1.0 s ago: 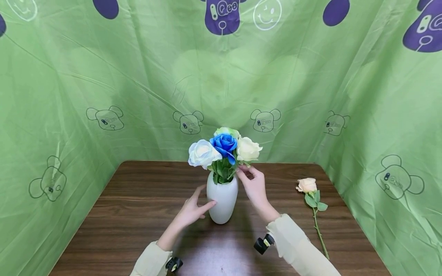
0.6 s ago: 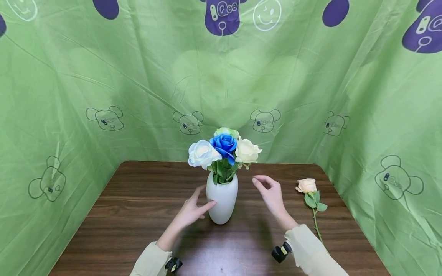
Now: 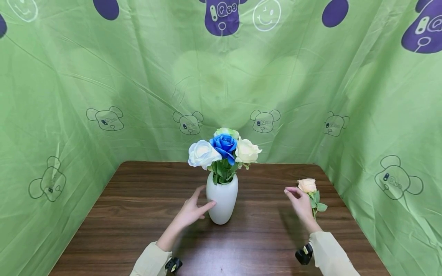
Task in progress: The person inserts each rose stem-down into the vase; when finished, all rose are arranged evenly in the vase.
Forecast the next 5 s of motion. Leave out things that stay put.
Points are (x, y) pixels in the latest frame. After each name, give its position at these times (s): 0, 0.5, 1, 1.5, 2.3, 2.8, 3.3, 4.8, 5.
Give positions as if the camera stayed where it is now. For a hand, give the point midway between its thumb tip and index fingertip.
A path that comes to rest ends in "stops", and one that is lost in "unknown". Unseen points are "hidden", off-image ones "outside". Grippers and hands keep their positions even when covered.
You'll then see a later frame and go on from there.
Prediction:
peach rose: (313, 199) (313, 199) (311, 199) (311, 199) (299, 196) (289, 190) (284, 182) (289, 141) (296, 135)
right hand: (287, 191) (304, 197) (317, 208) (316, 213) (302, 209) (292, 202) (286, 195) (283, 161) (285, 154)

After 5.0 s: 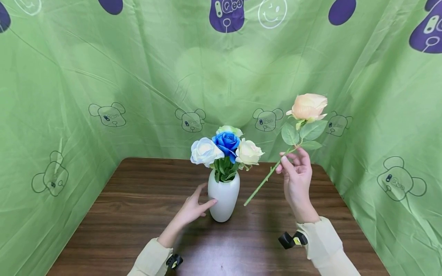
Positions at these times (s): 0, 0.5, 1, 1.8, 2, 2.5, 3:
peach rose: (301, 134) (303, 129) (260, 135) (221, 158) (222, 160) (222, 162) (223, 163)
right hand: (288, 153) (282, 146) (251, 157) (230, 173) (228, 170) (224, 173) (226, 177)

